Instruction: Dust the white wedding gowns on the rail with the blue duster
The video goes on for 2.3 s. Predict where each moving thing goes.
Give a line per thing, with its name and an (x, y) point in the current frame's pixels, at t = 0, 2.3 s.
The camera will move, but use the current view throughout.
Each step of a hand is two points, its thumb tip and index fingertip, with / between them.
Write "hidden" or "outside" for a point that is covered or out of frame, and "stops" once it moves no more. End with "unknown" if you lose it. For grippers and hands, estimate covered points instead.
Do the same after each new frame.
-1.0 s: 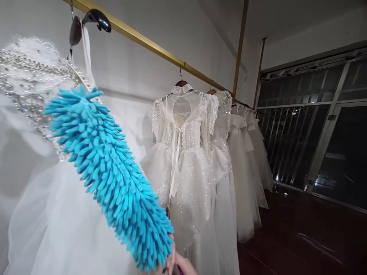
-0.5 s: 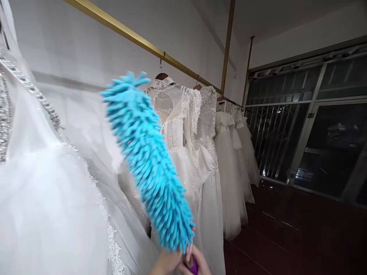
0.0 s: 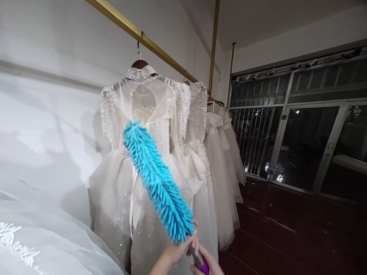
blue chenille duster with purple handle: (165, 195) (217, 134)
left hand: (196, 231)/(193, 245) (234, 154)/(231, 158)

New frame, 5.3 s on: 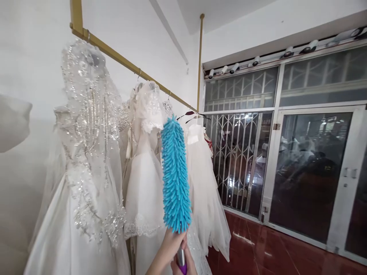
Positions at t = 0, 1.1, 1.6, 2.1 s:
blue chenille duster with purple handle: (177, 191) (183, 166) (195, 168) (195, 164)
left hand: (190, 226)/(183, 242) (202, 181)/(198, 189) (210, 179)/(208, 186) (207, 173)/(206, 179)
right hand: (171, 261)/(179, 238) (195, 206)/(191, 196) (207, 200)/(202, 192) (200, 188)/(198, 183)

